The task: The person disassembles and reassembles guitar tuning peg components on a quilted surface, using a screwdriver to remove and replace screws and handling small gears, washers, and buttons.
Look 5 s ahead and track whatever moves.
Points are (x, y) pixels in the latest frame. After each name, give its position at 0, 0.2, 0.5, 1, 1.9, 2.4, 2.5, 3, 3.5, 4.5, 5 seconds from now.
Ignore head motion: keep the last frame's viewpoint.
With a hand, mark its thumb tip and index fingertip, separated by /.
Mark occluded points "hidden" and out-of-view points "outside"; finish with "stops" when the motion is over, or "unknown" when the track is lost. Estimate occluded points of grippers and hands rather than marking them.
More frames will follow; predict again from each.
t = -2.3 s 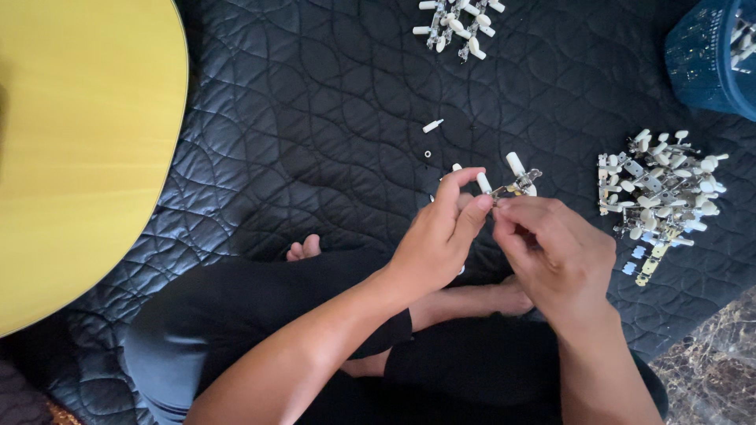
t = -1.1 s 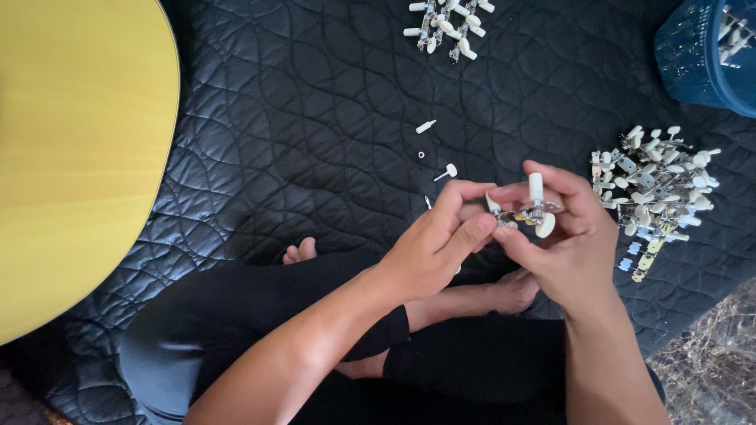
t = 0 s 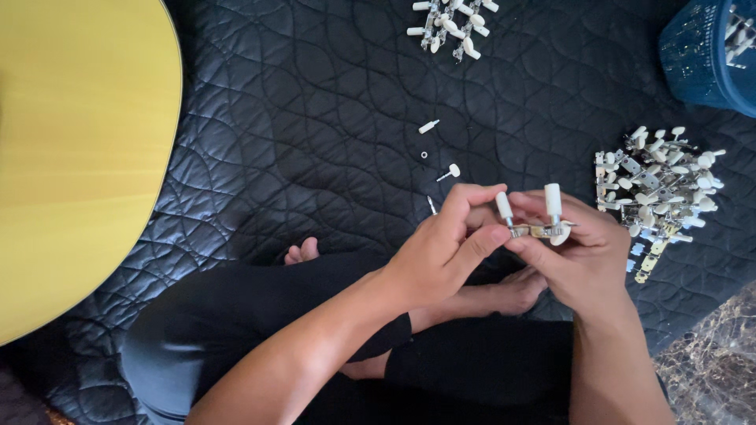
metal tuning machine plate with white buttons: (527, 231) (530, 233) (532, 236) (535, 240) (533, 242) (533, 239) (529, 238) (527, 244) (530, 249) (508, 231) (496, 192)
white tuning post with metal tip: (504, 208) (506, 208) (510, 208) (510, 210) (508, 212) (510, 208) (506, 207) (511, 209) (520, 212) (492, 201) (477, 188)
left hand: (499, 235)/(501, 192) (500, 236)/(502, 193) (501, 237)/(509, 188) (502, 236)/(506, 194) (500, 239)/(506, 192) (499, 231)/(514, 188) (496, 231)/(504, 193) (498, 228)/(519, 187) (502, 229)/(527, 187) (487, 206)/(496, 186) (469, 186)/(482, 190)
right hand: (506, 236)/(518, 200) (509, 239)/(516, 200) (509, 241)/(527, 188) (504, 238)/(526, 191) (508, 244)/(519, 207) (507, 240)/(525, 186) (502, 237)/(517, 186) (499, 240)/(525, 193) (501, 244)/(535, 192) (484, 230)/(496, 191) (483, 218)/(487, 201)

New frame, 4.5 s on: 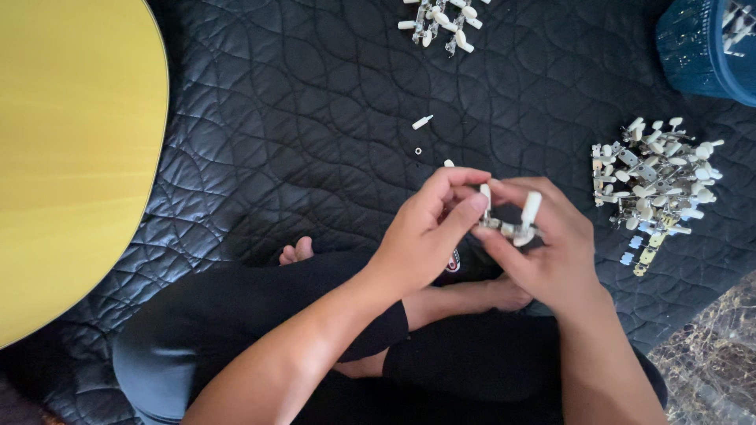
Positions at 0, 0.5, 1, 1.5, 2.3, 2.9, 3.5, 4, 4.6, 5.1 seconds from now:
metal tuning machine plate with white buttons: (502, 228) (490, 188) (497, 190) (510, 192) (505, 186) (507, 192) (505, 189) (501, 185) (488, 174) (492, 191)
white tuning post with metal tip: (486, 197) (470, 184) (475, 186) (490, 186) (480, 187) (480, 189) (479, 189) (477, 182) (488, 199) (498, 213)
left hand: (480, 202)/(490, 182) (462, 183)/(476, 186) (469, 192)/(474, 179) (476, 204)/(477, 208) (475, 201)/(469, 208) (476, 204)/(474, 210) (475, 202)/(470, 210) (471, 197)/(470, 205) (468, 177)/(461, 205) (473, 189)/(483, 225)
right hand: (478, 227)/(490, 187) (477, 214)/(481, 197) (475, 204)/(476, 179) (494, 201)/(491, 170) (501, 192)/(481, 167) (493, 199)/(488, 177) (488, 198)/(484, 174) (493, 202)/(482, 169) (498, 219)/(492, 194) (492, 219)/(503, 207)

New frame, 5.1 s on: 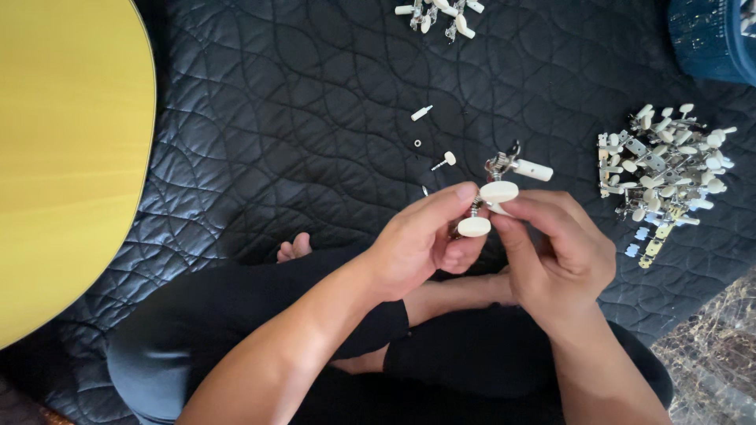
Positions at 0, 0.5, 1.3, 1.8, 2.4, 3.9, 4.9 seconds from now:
metal tuning machine plate with white buttons: (491, 187) (499, 199) (515, 205) (522, 216) (539, 235) (521, 208) (507, 211)
white tuning post with metal tip: (499, 209) (493, 202) (484, 191) (499, 199) (515, 207) hidden hidden
left hand: (472, 184)/(483, 222) (476, 199)/(487, 232) (484, 221)/(490, 217) (485, 229)/(495, 217) (492, 234)/(504, 220) (488, 220)/(495, 248) (485, 209)/(501, 243)
right hand: (492, 216)/(504, 203) (502, 220)/(507, 209) (501, 223)/(494, 200) (505, 231)/(505, 197) (511, 245)/(528, 201) (525, 233)/(537, 212) (515, 224)/(506, 224)

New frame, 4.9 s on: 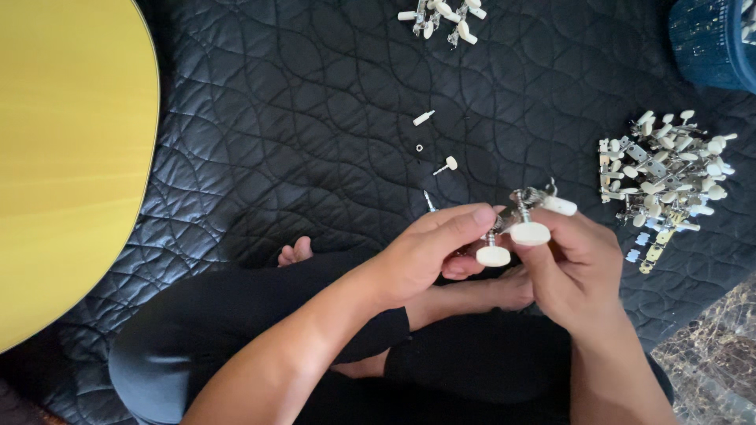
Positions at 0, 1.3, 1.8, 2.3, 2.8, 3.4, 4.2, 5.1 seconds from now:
metal tuning machine plate with white buttons: (512, 215) (503, 209) (506, 199) (515, 203) (521, 217) (514, 236) (509, 187) (512, 195)
left hand: (490, 214)/(506, 248) (486, 206)/(487, 243) (479, 197)/(495, 202) (489, 211)/(502, 217) (499, 226)/(506, 242) (493, 231)/(513, 229) (498, 228)/(502, 187) (476, 215)/(500, 189)
right hand: (520, 228)/(510, 228) (509, 232)/(503, 263) (513, 222)/(502, 243) (535, 216)/(511, 248) (538, 225)/(528, 261) (538, 241)/(519, 286) (526, 204)/(511, 241) (507, 220)/(495, 250)

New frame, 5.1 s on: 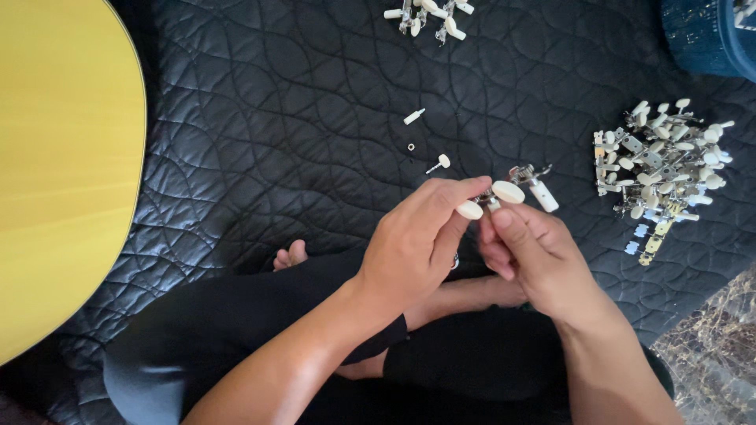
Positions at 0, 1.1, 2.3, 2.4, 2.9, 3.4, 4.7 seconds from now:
metal tuning machine plate with white buttons: (501, 189) (499, 186) (505, 217) (505, 217) (509, 240) (511, 225) (492, 194)
white tuning post with metal tip: (494, 205) (469, 176) (485, 190) (484, 190) (500, 212) hidden hidden
left hand: (465, 211)/(487, 183) (469, 206)/(481, 181) (476, 222)/(480, 214) (476, 223)/(478, 215) (485, 244)/(490, 244) (484, 229)/(495, 217) (462, 217)/(470, 189)
right hand: (497, 214)/(486, 245) (494, 200)/(497, 194) (491, 215)/(494, 202) (491, 217)/(494, 202) (544, 222)/(506, 177) (517, 231)/(504, 232) (479, 220)/(483, 259)

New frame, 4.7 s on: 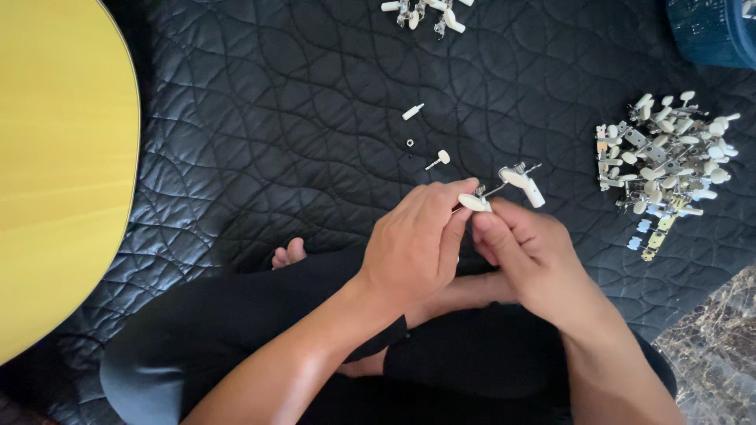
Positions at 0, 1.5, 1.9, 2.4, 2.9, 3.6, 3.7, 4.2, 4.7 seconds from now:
metal tuning machine plate with white buttons: (494, 190) (493, 180) (476, 169) (483, 186) (462, 176) (397, 117) (393, 114) (363, 104) (361, 105)
white tuning post with metal tip: hidden hidden hidden (457, 179) (413, 151) stops
left hand: (463, 213)/(471, 185) (480, 208)/(485, 179) (467, 197)/(467, 175) (458, 206)/(477, 186) (440, 187)/(457, 177) (395, 149)/(392, 114) (396, 147)/(388, 111) (370, 131)/(372, 122) (373, 127)/(373, 126)
right hand: (480, 216)/(485, 256) (490, 200)/(482, 171) (528, 194)/(551, 187) (485, 198)/(483, 194) (490, 191)/(491, 189) (455, 166)/(455, 143) (442, 170)/(431, 146) (441, 164)/(429, 139) (470, 147)/(456, 123)

